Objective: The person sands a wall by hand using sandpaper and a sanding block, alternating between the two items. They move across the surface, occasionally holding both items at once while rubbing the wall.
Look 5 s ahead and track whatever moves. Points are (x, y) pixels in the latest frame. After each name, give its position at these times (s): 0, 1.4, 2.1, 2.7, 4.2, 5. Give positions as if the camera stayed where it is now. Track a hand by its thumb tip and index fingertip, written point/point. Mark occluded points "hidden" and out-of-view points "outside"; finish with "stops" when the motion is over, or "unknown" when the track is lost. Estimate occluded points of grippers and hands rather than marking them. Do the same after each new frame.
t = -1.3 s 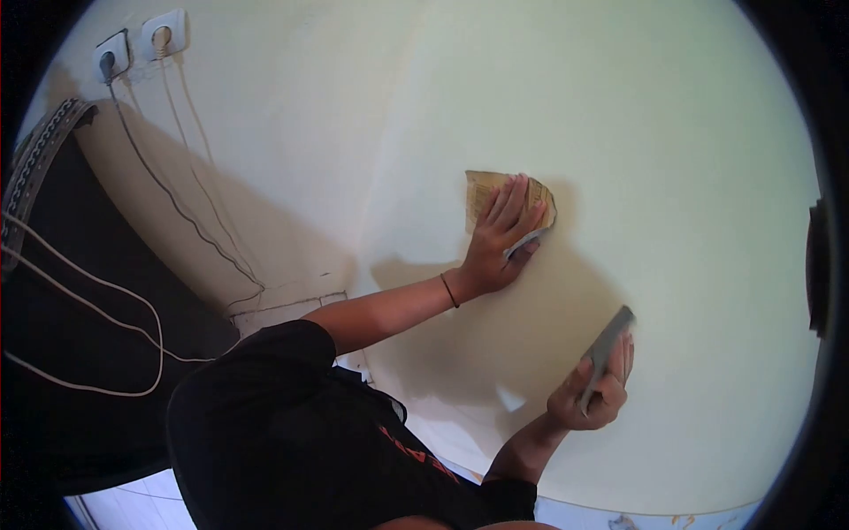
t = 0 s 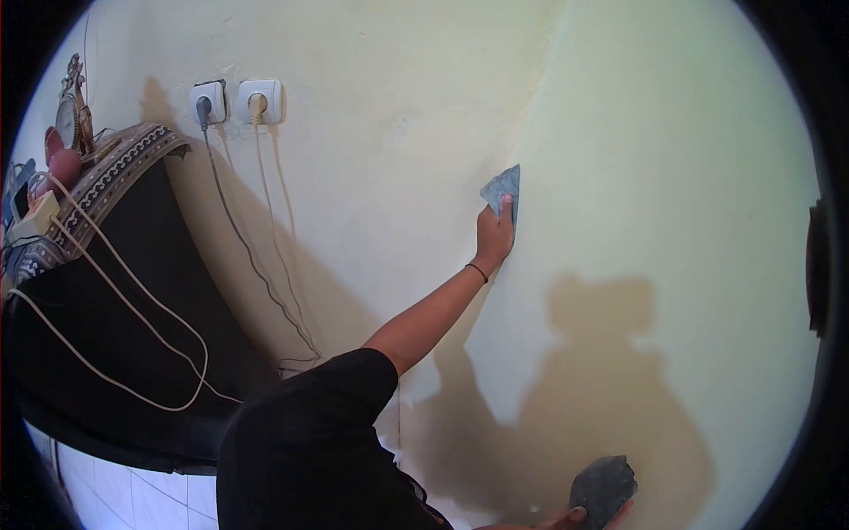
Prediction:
blue-grey sandpaper sheet with tan backing: (503, 192) (534, 225) (509, 183) (569, 345) (526, 486) (530, 278)
dark grey sandpaper sheet with tan backing: (602, 490) (599, 476) (599, 458) (601, 469) outside outside
left hand: (509, 196)/(510, 206) (537, 243)/(534, 218) (518, 202)/(511, 202) (575, 366)/(586, 330) (524, 502)/(540, 479) (545, 294)/(542, 308)
right hand: (585, 461)/(625, 439) (575, 490)/(613, 466) (580, 484)/(625, 460) (592, 493)/(623, 457) outside outside

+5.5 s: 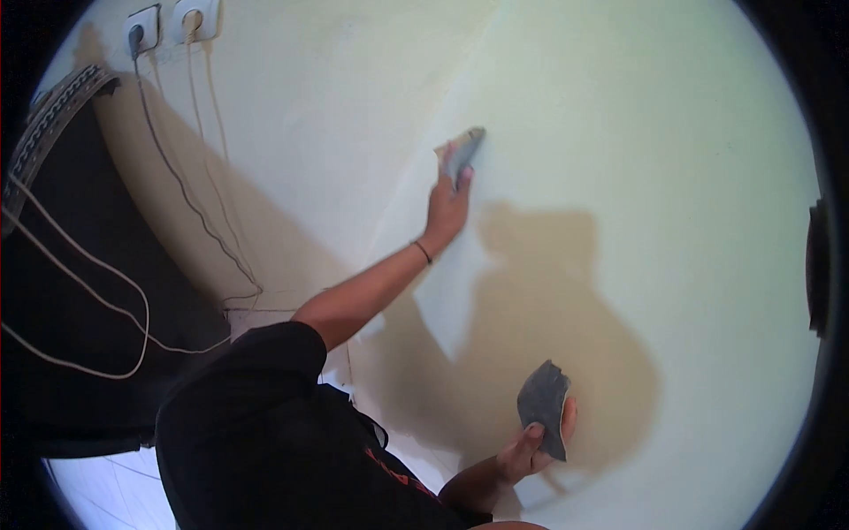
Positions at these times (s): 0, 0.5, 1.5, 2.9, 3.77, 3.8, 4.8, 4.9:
blue-grey sandpaper sheet with tan backing: (460, 152) (483, 307) (427, 135) (411, 153) (511, 118) (508, 98) (485, 300) (486, 300)
dark grey sandpaper sheet with tan backing: (544, 404) (550, 407) (541, 408) (524, 390) (549, 376) (550, 376) (662, 418) (731, 392)
left hand: (468, 172)/(451, 151) (489, 330)/(495, 297) (445, 146)/(446, 156) (426, 157)/(427, 162) (536, 139)/(521, 127) (536, 127)/(520, 116) (490, 321)/(507, 288) (493, 322)/(504, 287)
right hand: (531, 431)/(570, 396) (545, 432)/(577, 394) (527, 440)/(564, 402) (515, 418)/(545, 378) (551, 405)/(551, 360) (552, 406)/(551, 360) (642, 438)/(675, 404) (716, 422)/(749, 380)

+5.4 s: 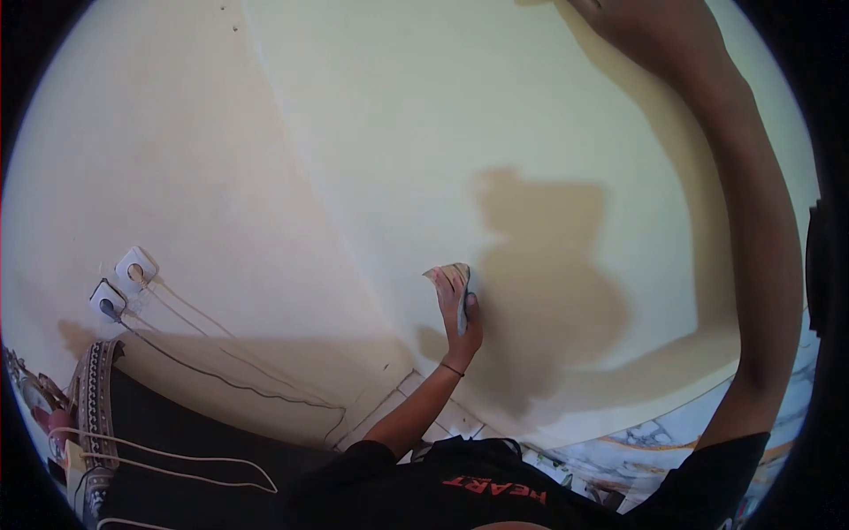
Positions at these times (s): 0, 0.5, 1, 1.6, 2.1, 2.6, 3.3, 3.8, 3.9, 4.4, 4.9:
blue-grey sandpaper sheet with tan backing: (455, 285) (466, 291) (384, 99) (433, 121) (469, 173) (468, 172) (429, 122) (487, 187) (413, 118) (351, 28) (319, 36)
left hand: (474, 296)/(454, 269) (488, 303)/(464, 275) (419, 110)/(393, 84) (463, 136)/(438, 99) (493, 199)/(484, 155) (489, 204)/(481, 157) (455, 130)/(431, 97) (492, 193)/(493, 153) (447, 132)/(430, 100) (402, 42)/(375, 31) (354, 29)/(341, 28)

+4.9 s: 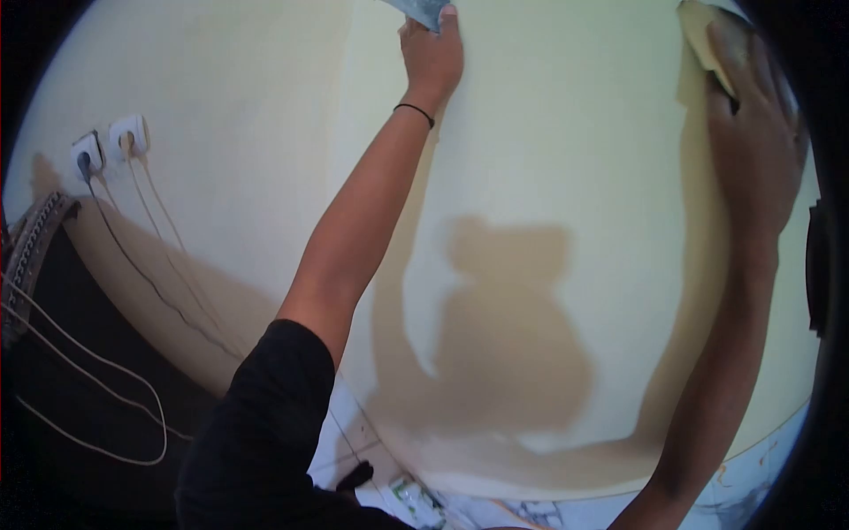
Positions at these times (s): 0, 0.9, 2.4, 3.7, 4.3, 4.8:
blue-grey sandpaper sheet with tan backing: (422, 9) (426, 327) (351, 88) (362, 220) (362, 220) (367, 225)
dark grey sandpaper sheet with tan backing: (714, 42) (701, 56) outside outside outside outside
left hand: (455, 20)/(441, 14) (442, 324)/(432, 300) (361, 106)/(356, 84) (354, 248)/(358, 207) stops
right hand: (737, 88)/(720, 31) (703, 91)/(707, 53) unknown

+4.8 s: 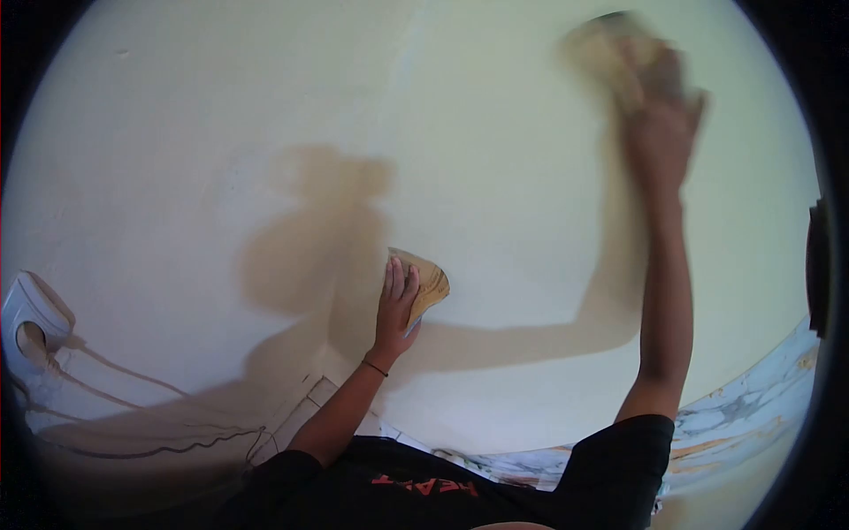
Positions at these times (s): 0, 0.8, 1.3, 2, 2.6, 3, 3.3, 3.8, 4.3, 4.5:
blue-grey sandpaper sheet with tan backing: (422, 281) (448, 300) (500, 332) (496, 334) (507, 346) (638, 294) (654, 326) (603, 353) (570, 344) (602, 298)
dark grey sandpaper sheet with tan backing: (614, 56) (690, 200) (691, 282) (778, 279) (695, 341) (671, 380) (674, 385) stops
left hand: (414, 307)/(415, 267) (461, 318)/(444, 287) (506, 347)/(501, 321) (522, 340)/(481, 319) (534, 351)/(499, 323) (645, 315)/(643, 276) (654, 333)/(672, 310) (607, 357)/(624, 340) (572, 347)/(583, 325) (610, 312)/(617, 283)
right hand: (634, 112)/(621, 65) (702, 230)/(694, 202) (702, 297)/(701, 282) (763, 302)/(781, 286) (701, 356)/(717, 333) (664, 393)/(675, 377) (666, 397)/(682, 381) (664, 397)/(682, 382) stops

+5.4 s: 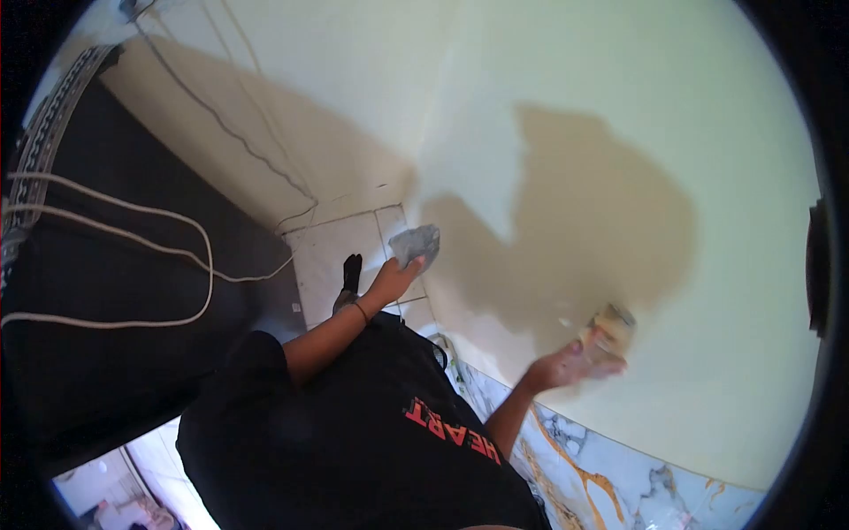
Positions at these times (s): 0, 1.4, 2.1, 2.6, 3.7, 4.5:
blue-grey sandpaper sheet with tan backing: (415, 245) (416, 178) (399, 164) (559, 74) (133, 177) (123, 186)
dark grey sandpaper sheet with tan backing: (609, 334) (432, 223) (410, 204) (710, 204) (690, 217) (667, 167)
left hand: (423, 258)/(417, 263) (417, 209)/(422, 206) (394, 189)/(399, 193) (546, 102)/(551, 69) (138, 240)/(86, 222) (134, 196)/(107, 198)
right hand: (577, 345)/(601, 334) (460, 215)/(448, 206) (429, 202)/(428, 202) (709, 237)/(720, 215) (686, 241)/(692, 220) (654, 189)/(667, 159)

